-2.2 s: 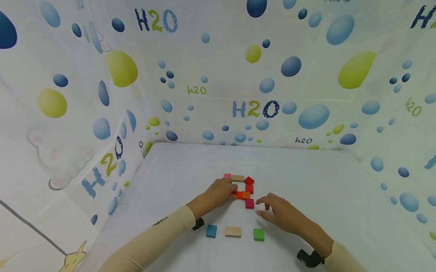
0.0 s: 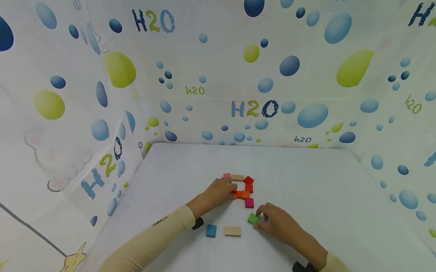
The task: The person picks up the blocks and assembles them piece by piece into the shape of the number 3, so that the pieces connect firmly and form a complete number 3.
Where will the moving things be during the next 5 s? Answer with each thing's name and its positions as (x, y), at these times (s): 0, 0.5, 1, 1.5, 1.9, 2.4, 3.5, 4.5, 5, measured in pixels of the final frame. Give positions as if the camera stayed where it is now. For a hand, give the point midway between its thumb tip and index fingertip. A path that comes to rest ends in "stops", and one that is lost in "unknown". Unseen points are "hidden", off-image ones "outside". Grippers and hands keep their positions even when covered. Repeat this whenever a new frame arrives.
right hand: (250, 222) (248, 218) (247, 217) (247, 216) (247, 216) (247, 216) (236, 223) (231, 229) (229, 229)

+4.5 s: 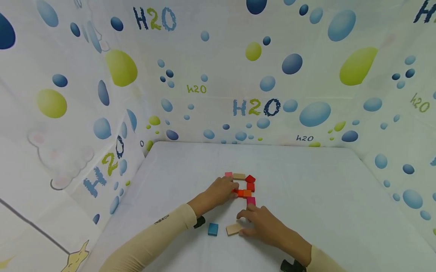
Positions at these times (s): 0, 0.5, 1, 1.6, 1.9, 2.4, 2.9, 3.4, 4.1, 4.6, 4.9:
plain wooden rectangular block: (234, 229) (234, 226) (237, 218) (238, 216) stops
right hand: (233, 228) (231, 228) (233, 219) (234, 217) (236, 217) (237, 217) (238, 217) (238, 217) (240, 215) (250, 215) (250, 216)

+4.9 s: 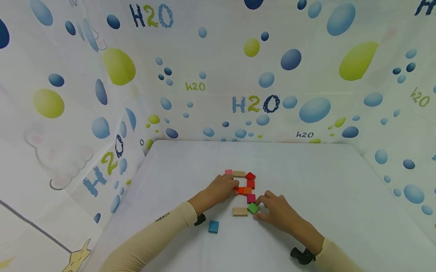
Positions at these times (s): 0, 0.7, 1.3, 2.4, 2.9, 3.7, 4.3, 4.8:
blue square block: (213, 226) (213, 226) (213, 226) (215, 224) (220, 219) (224, 213) (226, 211) (227, 212)
right hand: (250, 213) (241, 212) (236, 212) (211, 226) (215, 221) (219, 215) (222, 214) (224, 216)

